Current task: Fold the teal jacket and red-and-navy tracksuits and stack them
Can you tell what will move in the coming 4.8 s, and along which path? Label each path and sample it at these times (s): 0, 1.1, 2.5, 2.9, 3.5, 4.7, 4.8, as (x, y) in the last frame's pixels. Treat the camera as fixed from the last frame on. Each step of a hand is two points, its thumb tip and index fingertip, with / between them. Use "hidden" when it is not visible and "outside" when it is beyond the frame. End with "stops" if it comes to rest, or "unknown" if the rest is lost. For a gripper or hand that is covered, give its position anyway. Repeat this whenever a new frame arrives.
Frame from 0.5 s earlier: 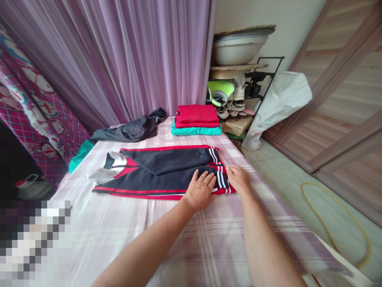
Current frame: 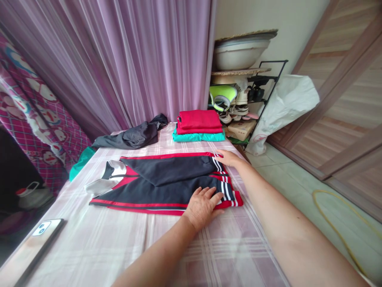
red-and-navy tracksuit jacket: (168, 183) (152, 187) (174, 184) (176, 184) (167, 192) (162, 199) (160, 200)
left hand: (225, 213)/(223, 195) (154, 207)/(143, 188) (141, 175)/(151, 168) (145, 172)/(147, 167) (137, 194)/(135, 190) (146, 207)/(149, 191) (139, 204)/(145, 190)
right hand: (216, 158)/(214, 151) (157, 152)/(162, 150) unknown

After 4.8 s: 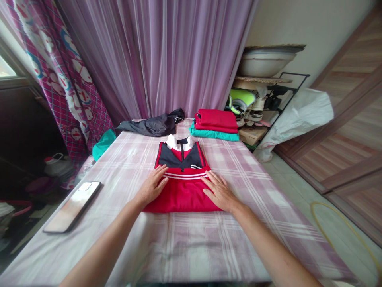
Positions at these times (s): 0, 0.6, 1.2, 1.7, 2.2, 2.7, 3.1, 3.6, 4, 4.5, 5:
red-and-navy tracksuit jacket: (182, 179) (183, 179) (183, 181) (180, 169) (181, 172) (178, 172) (181, 170) (180, 170) (180, 169) (198, 120) (216, 110)
left hand: (166, 179)/(169, 169) (148, 214)/(156, 193) (145, 188)/(145, 195) (158, 154)/(152, 152) (180, 163)/(178, 156) (163, 167)/(163, 159) (159, 169)/(156, 160) (155, 170)/(152, 175) (160, 166)/(157, 168) (183, 115)/(179, 110) (175, 135)/(172, 129)
right hand: (204, 188)/(199, 177) (219, 213)/(208, 190) (224, 191)/(225, 197) (201, 154)/(203, 150) (182, 166)/(185, 158) (191, 168)/(191, 161) (201, 174)/(199, 166) (206, 171)/(207, 179) (200, 168)/(200, 168) (215, 122)/(219, 117) (225, 126)/(230, 122)

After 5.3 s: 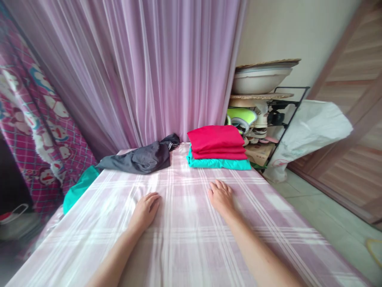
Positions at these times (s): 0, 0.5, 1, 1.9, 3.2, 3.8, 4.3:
dark navy track pants with teal panel: (142, 158) (142, 158) (142, 158) (141, 159) (140, 207) (164, 230) (165, 227)
left hand: (157, 203)/(160, 200) (139, 228)/(146, 224) (145, 247)/(149, 237) (150, 173)/(150, 171) (176, 221)/(185, 216) (168, 264)/(172, 245) (115, 195)/(101, 187)
right hand: (211, 189)/(209, 182) (208, 219)/(208, 209) (209, 222)/(208, 212) (203, 217)/(198, 215) (225, 205)/(221, 194) (224, 219)/(226, 199) (220, 226)/(216, 205)

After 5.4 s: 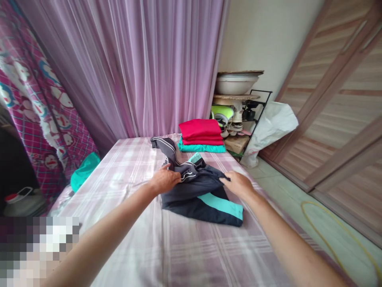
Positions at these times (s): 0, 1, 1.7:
dark navy track pants with teal panel: (196, 188) (197, 190) (159, 138)
left hand: (181, 180)/(178, 184) (174, 192)/(176, 177) (123, 127)/(122, 120)
right hand: (220, 179)/(221, 182) (224, 166)/(225, 165) (215, 116)/(218, 115)

